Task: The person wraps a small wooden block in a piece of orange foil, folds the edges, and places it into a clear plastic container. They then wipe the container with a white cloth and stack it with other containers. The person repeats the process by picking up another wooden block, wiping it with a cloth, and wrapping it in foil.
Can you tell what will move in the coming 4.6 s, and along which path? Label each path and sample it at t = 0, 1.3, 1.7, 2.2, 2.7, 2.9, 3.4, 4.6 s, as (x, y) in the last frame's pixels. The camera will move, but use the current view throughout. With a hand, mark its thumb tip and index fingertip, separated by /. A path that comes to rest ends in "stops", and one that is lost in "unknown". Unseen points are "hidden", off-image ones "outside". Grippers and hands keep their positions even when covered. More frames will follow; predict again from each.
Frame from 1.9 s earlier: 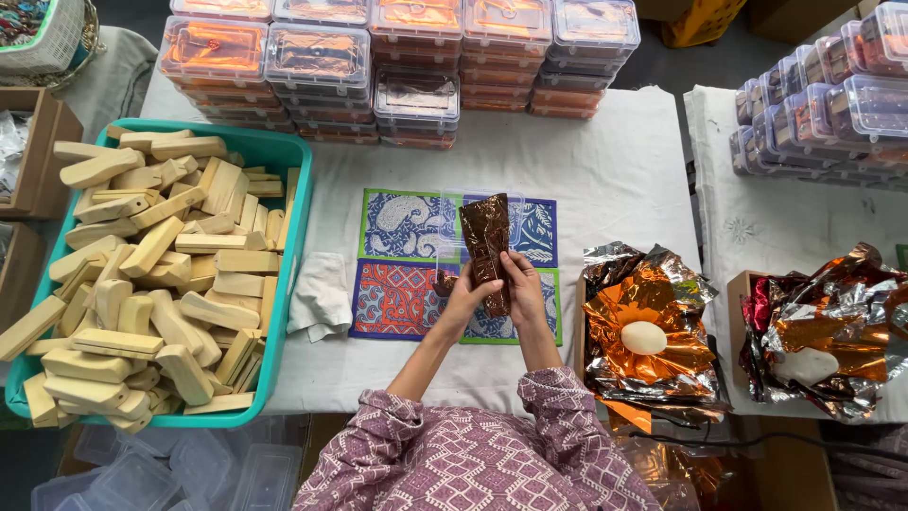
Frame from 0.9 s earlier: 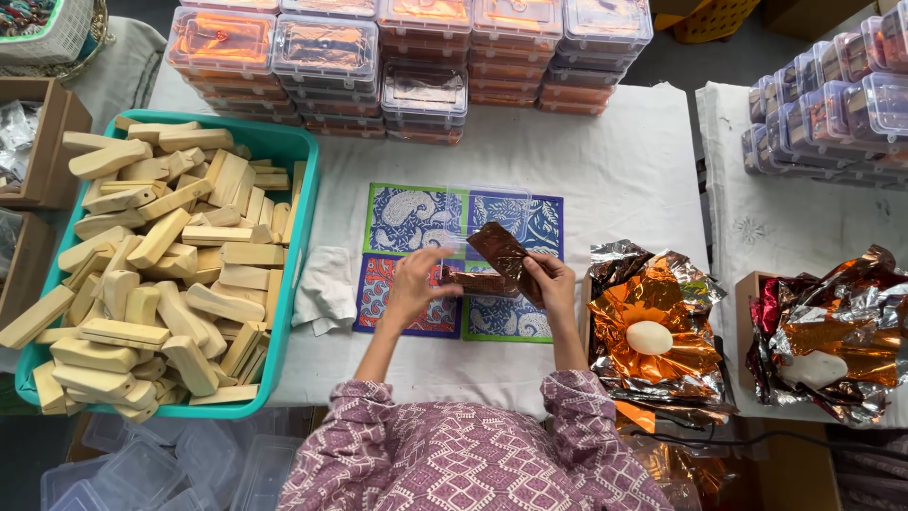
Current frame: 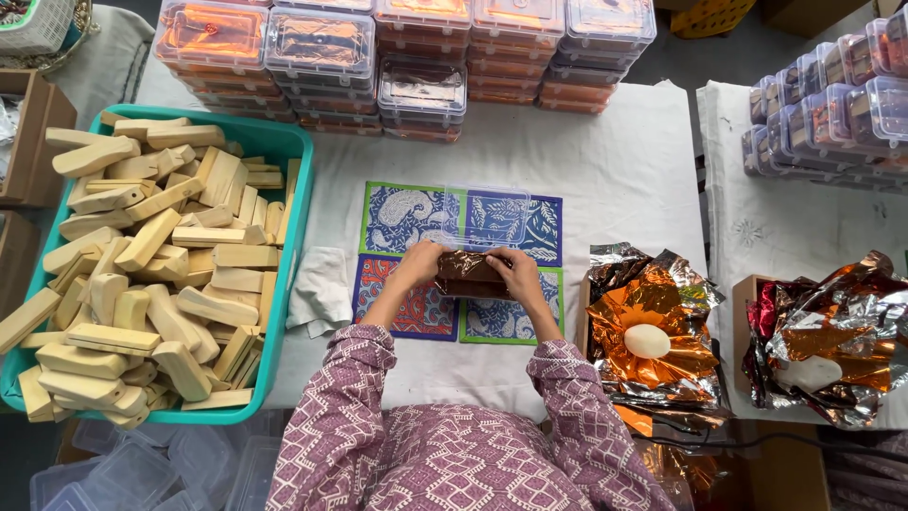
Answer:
left hand: (433, 261)/(452, 250) (468, 265)/(471, 256) stops
right hand: (488, 258)/(488, 251) (480, 252)/(482, 247) (489, 268)/(483, 257) (500, 263)/(500, 250) (516, 263)/(512, 248) (519, 267)/(515, 250) (524, 272)/(517, 244) (516, 264)/(512, 240)

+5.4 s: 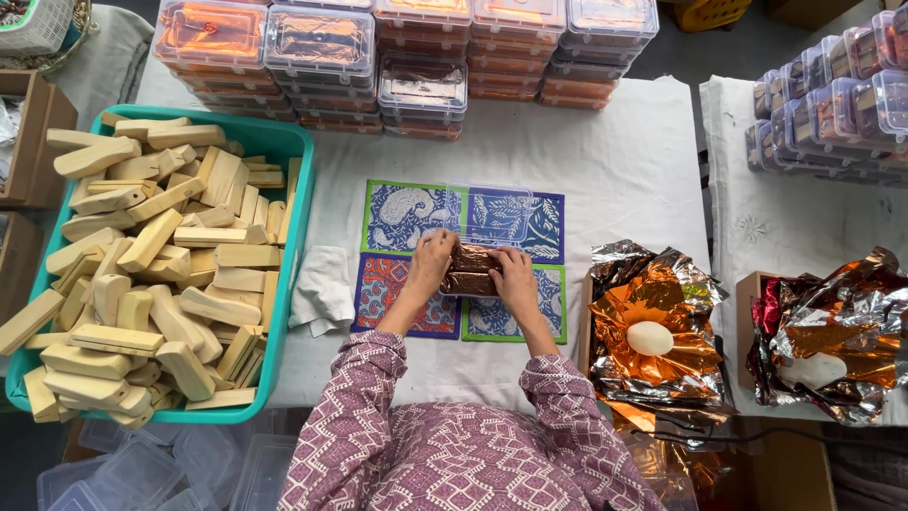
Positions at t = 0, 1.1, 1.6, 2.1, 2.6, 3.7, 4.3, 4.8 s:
left hand: (448, 256)/(455, 239) (441, 266)/(458, 235) (456, 260)/(461, 245) (451, 254)/(459, 245) (470, 254)/(474, 246) (465, 254)/(459, 246) (458, 250)/(455, 242) (452, 269)/(448, 258)
right hand: (490, 271)/(490, 251) (490, 272)/(492, 252) (492, 271)/(493, 251) (491, 271)/(493, 250) (492, 271)/(494, 250) (525, 256)/(527, 236) (515, 266)/(518, 233) (519, 281)/(516, 260)

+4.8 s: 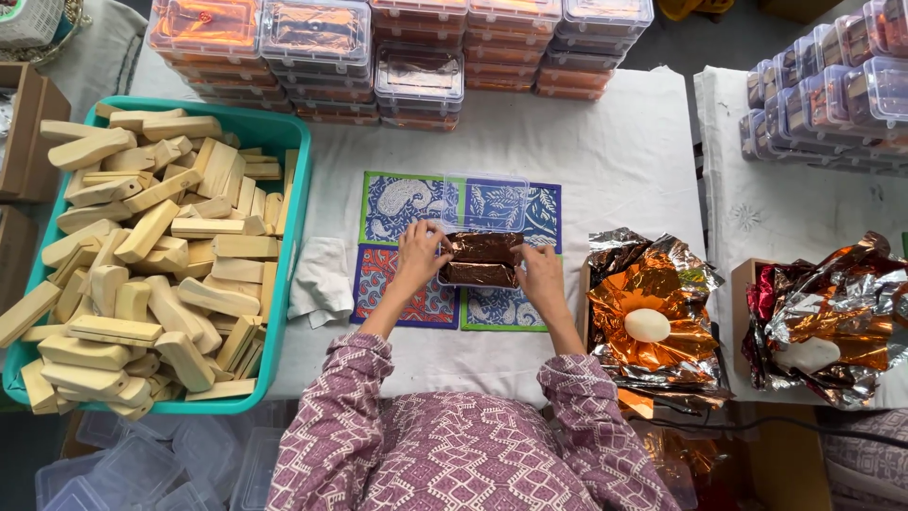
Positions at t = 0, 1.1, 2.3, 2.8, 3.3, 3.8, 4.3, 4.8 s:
left hand: (450, 259)/(446, 247) (472, 254)/(468, 236) (471, 255)/(467, 235) (469, 255)/(464, 236) (470, 254)/(466, 234) (471, 253)/(463, 236) (416, 227)/(421, 224) (449, 257)/(433, 228)
right hand: (517, 269)/(513, 247) (503, 253)/(508, 236) (517, 249)/(515, 245) (511, 245)/(511, 240) (512, 244)/(514, 241) (519, 232)/(533, 213) (531, 229)/(529, 227) (515, 250)/(522, 227)

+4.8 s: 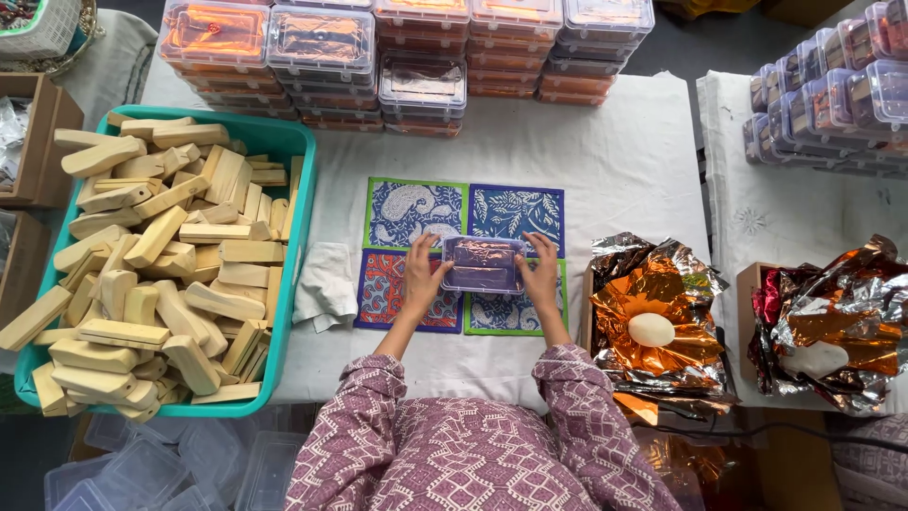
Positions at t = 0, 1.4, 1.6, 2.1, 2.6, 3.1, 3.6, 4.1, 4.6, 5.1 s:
white cloth: (325, 285) (325, 285) (325, 285) (380, 258) (484, 273) (496, 258) (498, 258) (489, 256) (487, 250) (504, 263)
left hand: (451, 262)/(435, 234) (469, 299)/(463, 254) (392, 271)/(374, 252) (384, 261)/(381, 260) (461, 260)/(458, 251) (472, 278)/(444, 246) (460, 281)/(440, 252) (464, 294)/(441, 251) stops
right hand: (517, 256)/(524, 232) (490, 295)/(509, 242) (488, 299)/(510, 242) (495, 274)/(515, 238) (501, 262)/(512, 240) (467, 266)/(486, 232) (466, 265)/(492, 232) (462, 275)/(461, 244) (456, 255)/(465, 224) (476, 277)/(480, 245)

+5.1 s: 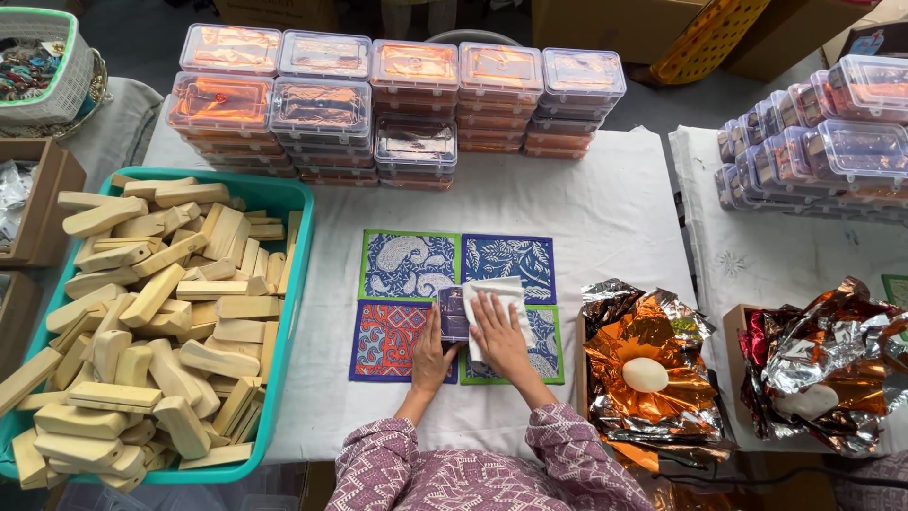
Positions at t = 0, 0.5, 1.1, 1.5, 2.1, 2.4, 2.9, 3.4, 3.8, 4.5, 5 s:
white cloth: (498, 312) (470, 306) (493, 300) (490, 319) (473, 312) (510, 322) (493, 362) (411, 342) (310, 336) stops
left hand: (462, 345)/(433, 305) (447, 339)/(433, 305) (462, 343)/(432, 304) (455, 339)/(432, 303) (444, 338)/(434, 303) (463, 341)/(433, 303) (471, 350)/(435, 310) (398, 352)/(392, 338) (330, 354)/(328, 352) (448, 330)/(436, 311) (444, 322)/(446, 323)
right hand: (471, 328)/(474, 296) (444, 322)/(445, 291) (462, 302)/(471, 272) (463, 333)/(466, 301) (445, 329)/(447, 296) (491, 347)/(490, 311) (514, 364)/(501, 354) (453, 360)/(455, 337) (488, 347)/(494, 326) (512, 324)/(518, 318) (505, 323)/(509, 311)

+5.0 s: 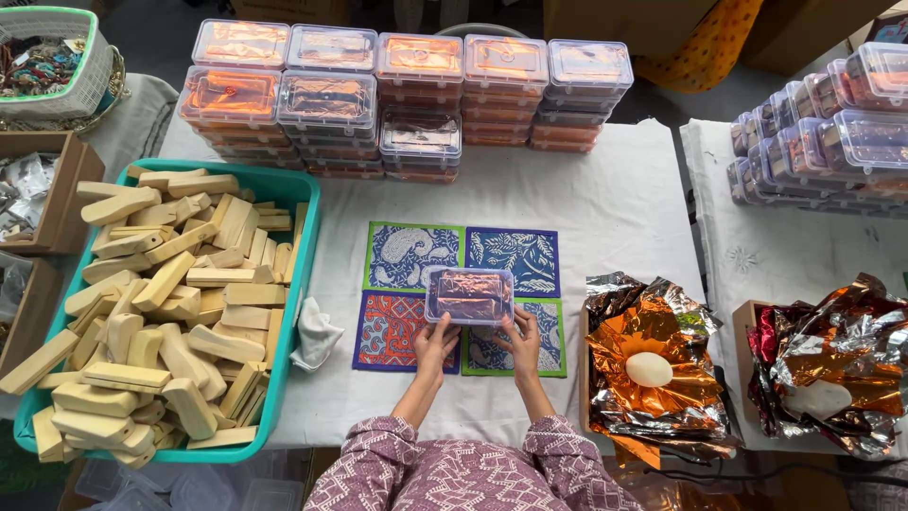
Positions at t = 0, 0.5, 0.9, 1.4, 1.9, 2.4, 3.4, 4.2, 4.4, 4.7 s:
copper-brown foil packet: (470, 285) (431, 134) (420, 120) (416, 114) stops
clear plastic container with hinged lid: (470, 295) (431, 147) (420, 131) (416, 124) stops
white cloth: (314, 335) (314, 335) (314, 335) (314, 335) (314, 335) (314, 335) (306, 335) (478, 361) (479, 350) (474, 340)
left hand: (446, 317)/(448, 318) (404, 173)/(409, 178) (408, 155)/(367, 161) (460, 186)/(446, 139) (456, 194)/(431, 149) (480, 356)/(466, 312) (332, 350)/(316, 332) (465, 351)/(458, 338) (459, 348)/(460, 341) (448, 338)/(450, 332)
right hand: (506, 318)/(511, 307) (493, 327)/(499, 314) (497, 326)/(502, 314) (495, 324)/(500, 311) (495, 325)/(501, 312) (493, 329)/(498, 317) (493, 334)/(497, 320) (492, 334)/(488, 327) (510, 322)/(501, 313) (495, 339)/(508, 312)

